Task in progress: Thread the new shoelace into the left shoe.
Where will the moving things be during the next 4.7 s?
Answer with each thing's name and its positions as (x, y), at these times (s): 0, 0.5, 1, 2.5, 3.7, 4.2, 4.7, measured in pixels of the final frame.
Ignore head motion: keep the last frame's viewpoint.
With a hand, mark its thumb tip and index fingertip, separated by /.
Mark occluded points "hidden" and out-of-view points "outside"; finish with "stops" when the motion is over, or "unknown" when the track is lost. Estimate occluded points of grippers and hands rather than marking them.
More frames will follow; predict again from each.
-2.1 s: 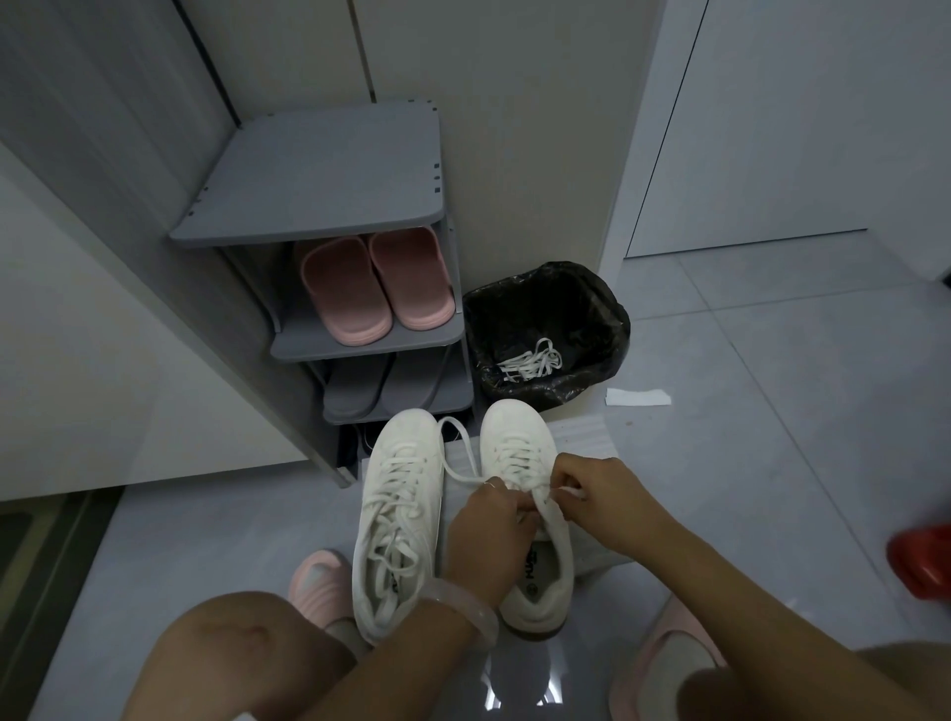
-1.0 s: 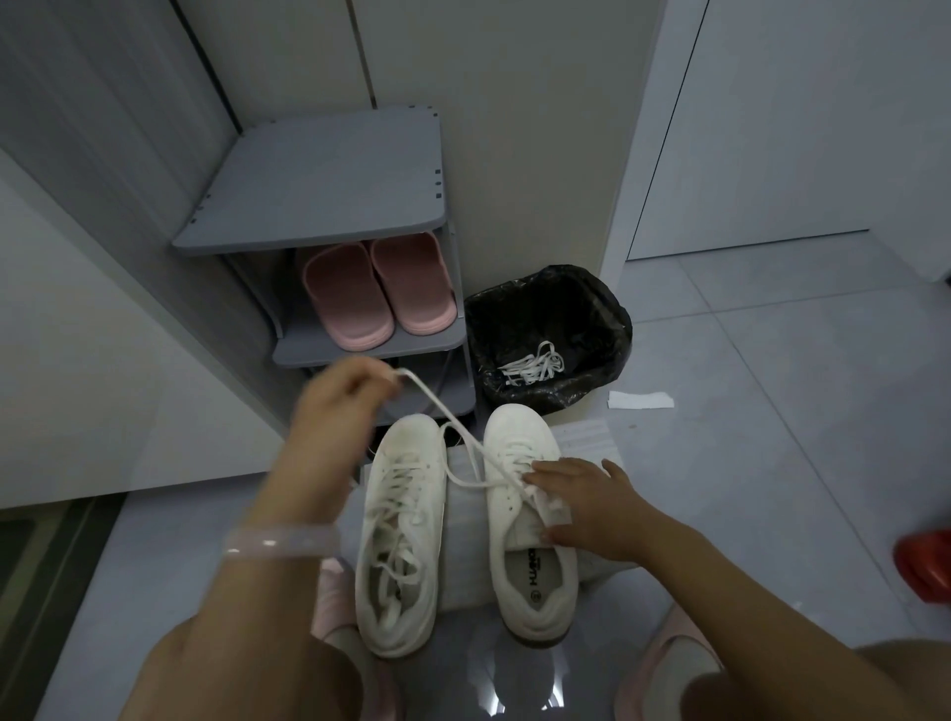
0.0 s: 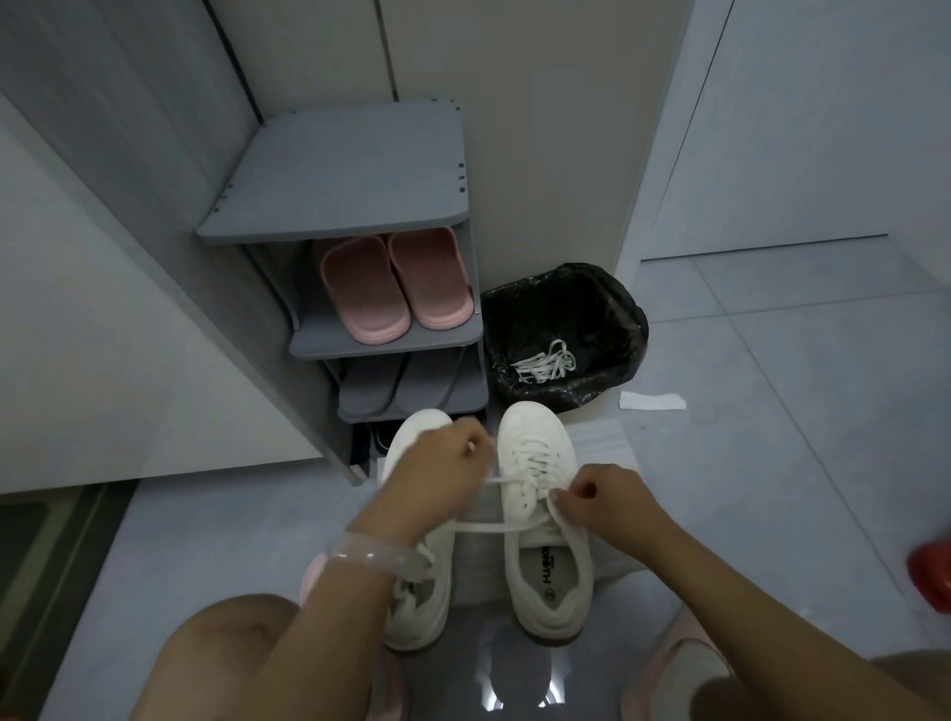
white shoelace: (508, 485) (529, 480) (536, 478) (532, 464) (530, 476) (531, 473) (532, 468)
left hand: (487, 438)/(495, 454) (549, 507)/(551, 463) (551, 496)/(533, 450) (564, 502)/(563, 501) (545, 517)/(546, 505) (542, 500)/(551, 500) (548, 515)/(544, 496)
right hand: (553, 488)/(577, 502) (554, 492)/(551, 494) (563, 462)/(548, 465) (560, 426)/(543, 461) (552, 501)/(550, 498) (550, 495)/(554, 497) (564, 483)/(551, 479)

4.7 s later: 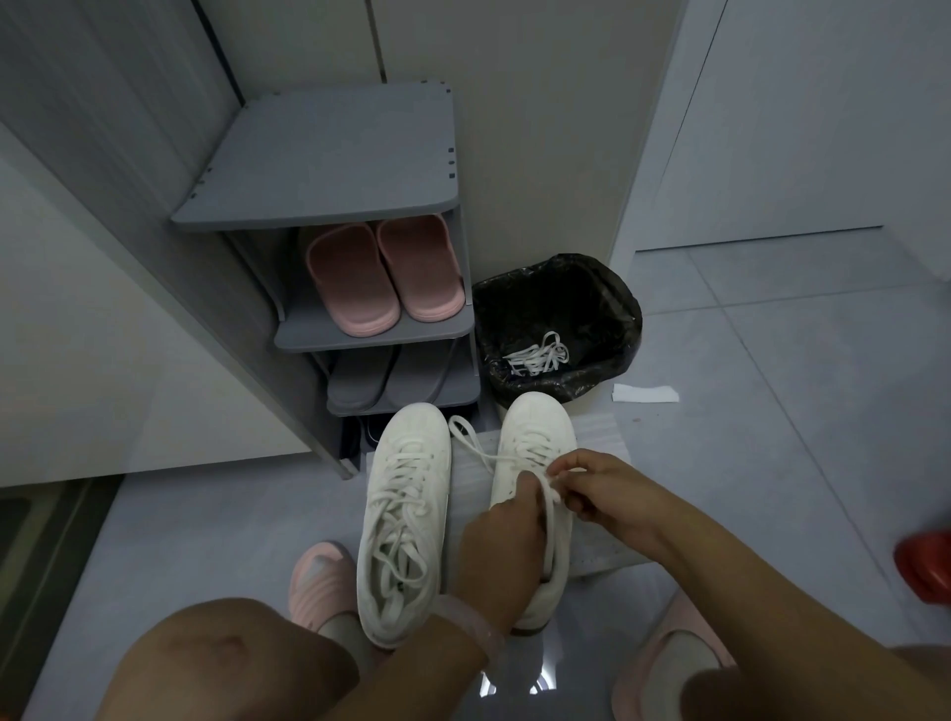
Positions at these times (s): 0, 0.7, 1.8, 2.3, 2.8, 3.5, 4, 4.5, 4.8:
white shoelace: (523, 464) (516, 457) (528, 462) (527, 460) (536, 439) (539, 453) stops
left hand: (540, 512)/(536, 492) (534, 503)/(547, 495) (508, 477)/(526, 447) (509, 424)/(513, 440) (526, 479)/(532, 459) (523, 471)/(518, 471) (528, 534)/(538, 517) (525, 536)/(533, 515) (529, 533)/(527, 513)
right hand: (556, 479)/(542, 475) (526, 538)/(511, 457) (529, 508)/(528, 472) (527, 494)/(524, 476) (579, 399)/(556, 424) (532, 486)/(554, 499) (535, 475)/(548, 496) (523, 474)/(544, 492) (534, 482)/(539, 490)

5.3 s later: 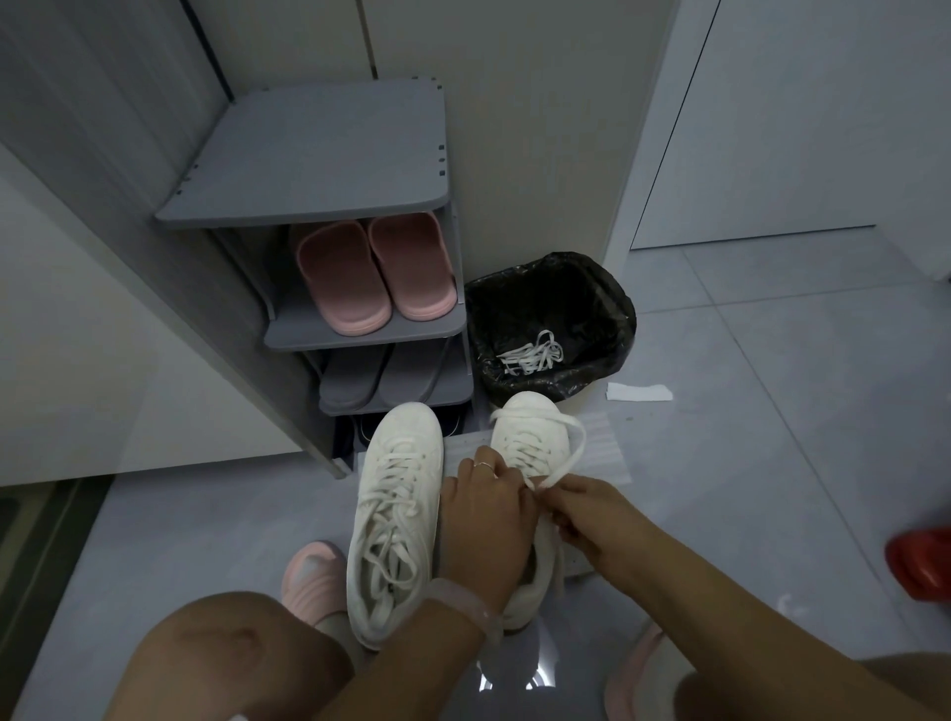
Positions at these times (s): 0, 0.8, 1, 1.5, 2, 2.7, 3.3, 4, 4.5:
white shoelace: (538, 459) (436, 447) (486, 416) (507, 484) (517, 486) (524, 479) (530, 476) (562, 455) (549, 493)
left hand: (526, 495)/(522, 517) (339, 322)/(367, 348) (255, 313)/(283, 325) (464, 471)/(478, 464) (493, 478)/(487, 490) (511, 496)/(508, 501) (504, 497)/(514, 471) (507, 511)/(491, 538) (521, 485)/(516, 483)
right hand: (530, 490)/(521, 488) (462, 498)/(464, 520) (514, 424)/(522, 451) (523, 556)/(540, 551) (532, 530)/(528, 553) (536, 498)/(518, 507) (529, 501)/(514, 499) (689, 367)/(669, 365) (568, 460)/(562, 461)

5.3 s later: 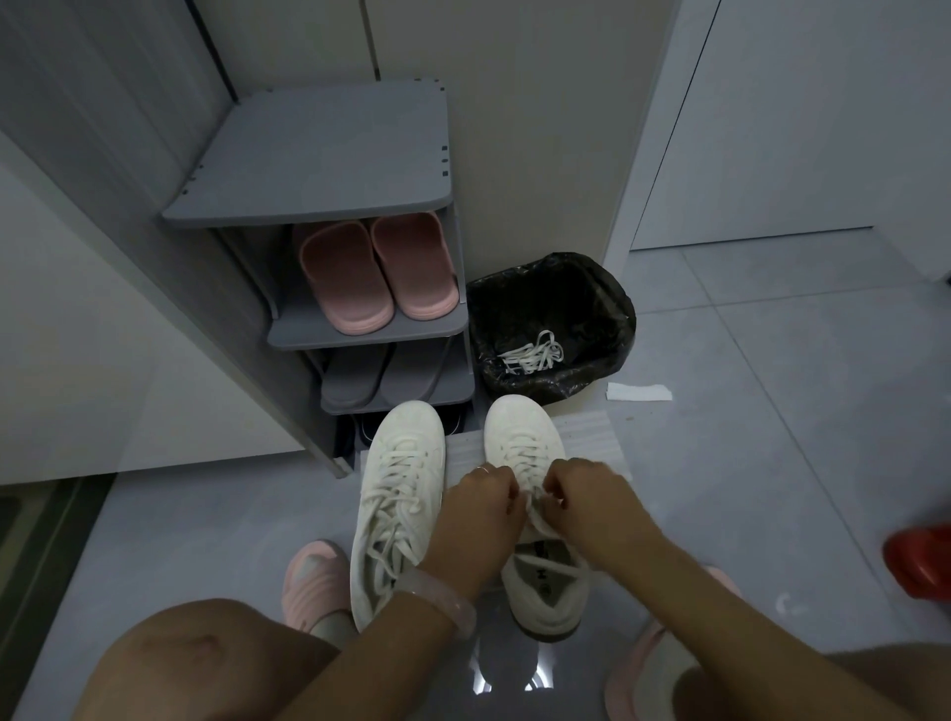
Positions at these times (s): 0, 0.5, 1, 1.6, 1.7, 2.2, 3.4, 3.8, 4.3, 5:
left hand: (525, 475)/(515, 481) (504, 483)/(502, 474) (516, 474)/(504, 499) (519, 480)/(521, 496) (512, 475)/(518, 489) (536, 489)/(515, 476) (519, 477)/(516, 471) (512, 466)/(510, 468) (507, 461)/(507, 465) (515, 468)/(515, 470)
right hand: (536, 480)/(543, 478) (541, 474)/(542, 446) (542, 476)/(564, 490) (543, 491)/(547, 493) (546, 482)/(549, 489) (532, 494)/(547, 478) (547, 468)/(549, 478) (550, 470)/(551, 479) (556, 463)/(563, 463) (548, 470)/(548, 474)

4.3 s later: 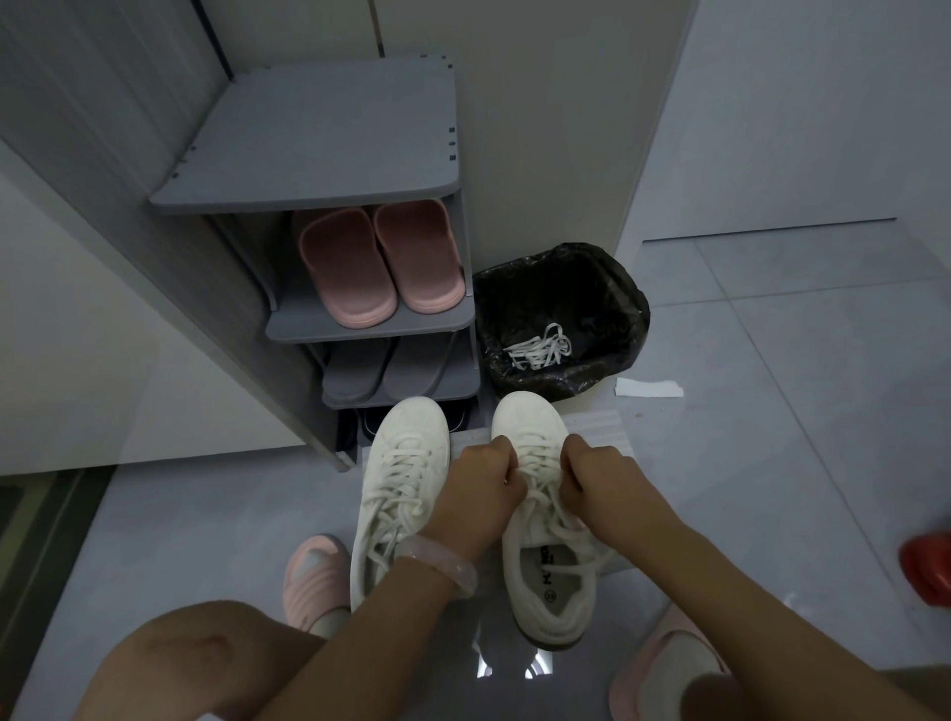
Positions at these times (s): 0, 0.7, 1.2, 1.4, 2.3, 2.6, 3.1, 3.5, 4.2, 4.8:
left hand: (514, 463)/(514, 467) (522, 470)/(522, 471) (519, 455)/(516, 457) (509, 450)/(514, 450) (514, 439)/(512, 445) (516, 444)/(514, 443) (520, 439)/(514, 442) (513, 436)/(512, 441) (540, 522)/(528, 452) (500, 513)/(518, 451)
right hand: (566, 466)/(573, 466) (557, 472)/(557, 477) (559, 464)/(567, 464) (568, 459)/(562, 463) (561, 452)/(567, 454) (556, 450)/(562, 455) (558, 448)/(559, 448) (556, 444)/(560, 444) (543, 513)/(541, 460) (577, 508)/(567, 488)

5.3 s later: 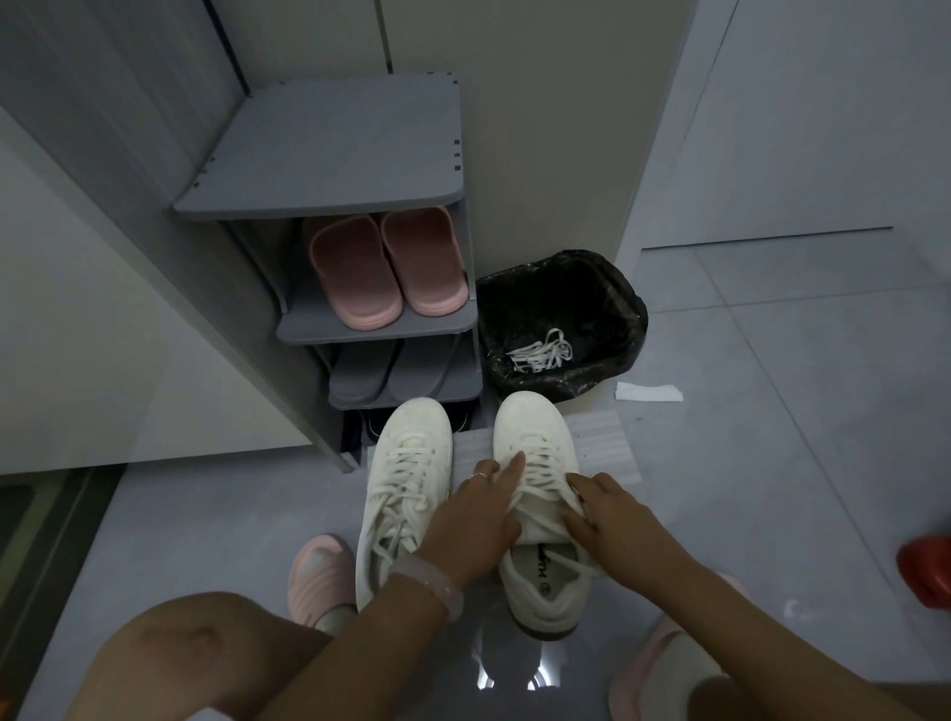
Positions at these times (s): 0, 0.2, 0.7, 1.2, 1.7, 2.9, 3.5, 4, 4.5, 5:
white sneaker: (403, 510) (403, 510) (403, 510) (403, 510) (403, 510) (403, 510) (403, 510) (403, 510) (448, 508) (462, 509)
white shoelace: (542, 488) (543, 484) (572, 506) (576, 446) (523, 501) (527, 533) (545, 513) (541, 499) (540, 485) (546, 491)
left hand: (518, 508)/(526, 438) (529, 512)/(525, 441) (551, 560)/(527, 578) (548, 572)/(546, 549) (523, 567)/(542, 546) (472, 546)/(479, 521) (544, 523)/(545, 521) (465, 491)/(447, 507) (415, 531)/(411, 520) (448, 528)/(428, 492)
right hand: (552, 504)/(558, 465) (539, 550)/(574, 467) (609, 490)/(611, 533) (606, 416)/(583, 432) (577, 566)/(559, 575) (560, 536)/(576, 554) (565, 544)/(552, 548) (565, 569)/(531, 559) (510, 570)/(543, 575) (556, 534)/(570, 500)

